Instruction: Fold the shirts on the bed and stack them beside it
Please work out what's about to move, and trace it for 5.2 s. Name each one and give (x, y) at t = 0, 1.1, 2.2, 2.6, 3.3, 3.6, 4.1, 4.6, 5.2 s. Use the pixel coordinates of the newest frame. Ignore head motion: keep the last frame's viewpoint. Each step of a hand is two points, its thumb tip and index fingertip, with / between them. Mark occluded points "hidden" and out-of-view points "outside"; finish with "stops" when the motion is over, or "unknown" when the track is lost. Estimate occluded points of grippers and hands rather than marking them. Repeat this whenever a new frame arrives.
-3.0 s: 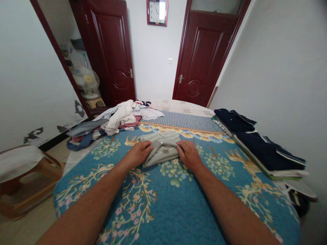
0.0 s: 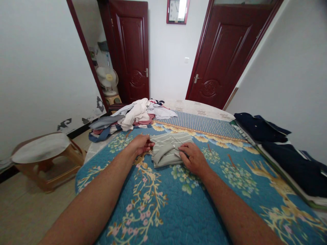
gray-green striped polo shirt: (169, 148) (174, 148) (176, 152) (170, 133) (190, 148) (188, 149) stops
left hand: (153, 138)/(151, 139) (157, 138)/(157, 141) (170, 147)/(171, 140) (163, 136)/(163, 129) (172, 142)/(173, 144) (174, 150)/(170, 150) (186, 149)/(190, 137) (184, 152)/(181, 138) (184, 155)/(186, 142)
right hand: (181, 152)/(177, 150) (195, 144)/(200, 148) (197, 138)/(194, 138) (183, 160)/(177, 152) (203, 142)/(202, 143) (209, 143)/(207, 139) (192, 145)/(199, 137) (187, 148)/(192, 140) (189, 152)/(193, 141)

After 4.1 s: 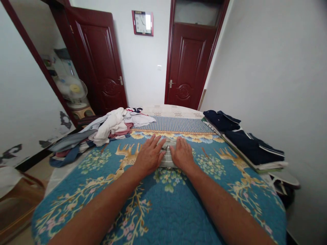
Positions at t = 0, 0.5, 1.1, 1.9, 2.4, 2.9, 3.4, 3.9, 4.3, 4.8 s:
left hand: (164, 152)/(166, 140) (164, 155)/(161, 143) (164, 159)/(165, 146) (162, 156)/(153, 145) (154, 153)/(147, 145) (148, 149)/(145, 146) (157, 155)/(147, 143) (164, 156)/(149, 142) (164, 155)/(152, 142) (135, 141)/(132, 134)
right hand: (171, 147)/(176, 138) (167, 151)/(171, 143) (168, 154)/(171, 143) (171, 156)/(180, 146) (175, 157)/(183, 148) (177, 155)/(183, 148) (171, 157)/(181, 146) (173, 156)/(179, 145) (170, 156)/(178, 145) (174, 156)/(181, 146)

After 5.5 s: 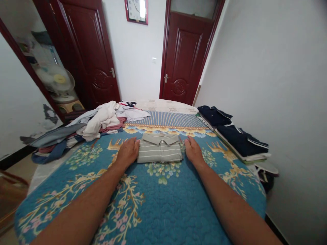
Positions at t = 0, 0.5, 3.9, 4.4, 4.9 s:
gray-green striped polo shirt: (160, 148) (158, 149) (233, 120) (216, 133) (216, 133)
left hand: (139, 142)/(138, 140) (146, 143)/(139, 137) (147, 145)/(148, 140) (123, 136)/(122, 134) (85, 138)/(78, 135)

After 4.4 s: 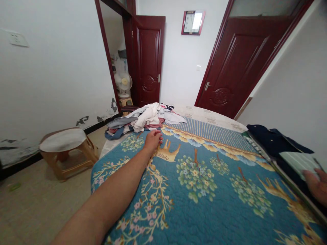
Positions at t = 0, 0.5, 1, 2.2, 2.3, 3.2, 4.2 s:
white T-shirt: (147, 115) (147, 115) (147, 115) (179, 144) (180, 144) (173, 143) (169, 144)
left hand: (162, 134)/(161, 132) (136, 127)/(132, 124) (142, 129)/(142, 126) (182, 147)/(179, 150) (180, 144)/(178, 146) (173, 143)/(173, 137) (171, 141)/(175, 131)

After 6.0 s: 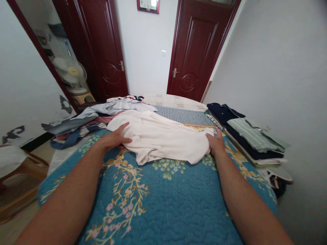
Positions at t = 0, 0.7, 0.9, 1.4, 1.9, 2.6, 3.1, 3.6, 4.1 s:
white T-shirt: (159, 138) (160, 135) (157, 132) (157, 138) (141, 132) (147, 143) (147, 145) (154, 146) (156, 146)
left hand: (131, 140)/(129, 125) (129, 133)/(125, 123) (109, 122)/(102, 116) (123, 131)/(115, 120) (169, 150)/(163, 133) (179, 183)/(190, 178) (173, 191)/(182, 188) (169, 190)/(183, 186) (168, 191)/(180, 188)
right hand: (207, 135)/(213, 129) (210, 136)/(213, 130) (208, 136)/(207, 127) (196, 139)/(194, 131) (179, 148)/(174, 129) (173, 143)/(171, 134) (177, 142)/(174, 141) (185, 139)/(184, 135) (196, 137)/(196, 141)

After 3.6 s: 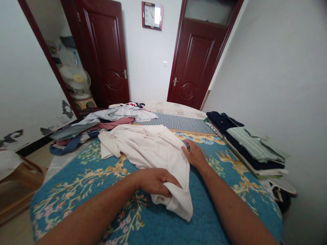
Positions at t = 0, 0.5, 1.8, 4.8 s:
white T-shirt: (154, 154) (157, 153) (162, 149) (161, 150)
left hand: (169, 201)/(184, 198) (169, 202)/(180, 200) (136, 147)/(140, 147) (127, 141)/(128, 139)
right hand: (185, 147)/(184, 143) (197, 145)/(197, 149) (232, 143)/(233, 144) unknown

